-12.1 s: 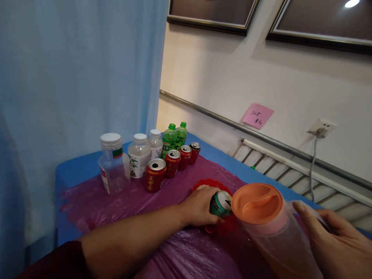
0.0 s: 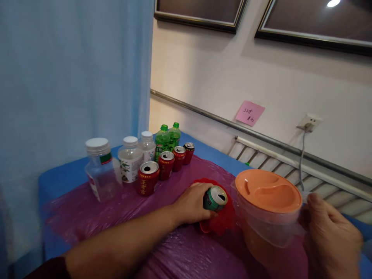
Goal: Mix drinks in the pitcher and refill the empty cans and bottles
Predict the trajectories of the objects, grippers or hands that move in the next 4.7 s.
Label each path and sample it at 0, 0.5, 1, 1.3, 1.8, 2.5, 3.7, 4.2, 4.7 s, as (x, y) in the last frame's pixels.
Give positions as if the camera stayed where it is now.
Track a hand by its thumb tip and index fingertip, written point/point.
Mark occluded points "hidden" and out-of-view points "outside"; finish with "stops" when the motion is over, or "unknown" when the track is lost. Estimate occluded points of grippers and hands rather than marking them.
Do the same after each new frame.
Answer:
clear pitcher with orange lid: hidden (258, 209) (263, 210) (267, 211) stops
green soda can: (214, 198) (213, 198) (211, 196) (211, 193) (211, 190) (220, 208) (321, 219) (324, 228) (324, 228)
left hand: (217, 219)/(219, 195) (213, 216)/(219, 191) (210, 212)/(218, 187) (211, 206)/(216, 184) (213, 203)/(216, 181) (213, 220)/(227, 196) unknown

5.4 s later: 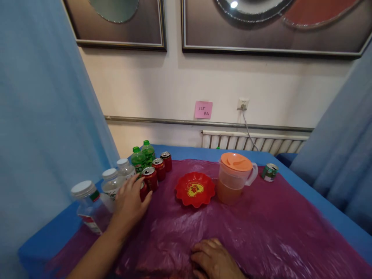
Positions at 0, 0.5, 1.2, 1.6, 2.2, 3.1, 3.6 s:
red can with gold lettering: (142, 191) (150, 185) (210, 206) (225, 210) (221, 207) (190, 179) (191, 180)
left hand: (152, 189)/(149, 178) (154, 187)/(151, 179) (215, 215)/(206, 189) (220, 222)/(222, 195) (217, 221)/(220, 192) (192, 186)/(190, 173) (193, 188)/(190, 173)
right hand: (194, 277)/(189, 262) (215, 261)/(209, 248) (212, 241)/(217, 202) (229, 237)/(220, 202) (229, 226)/(220, 207) unknown

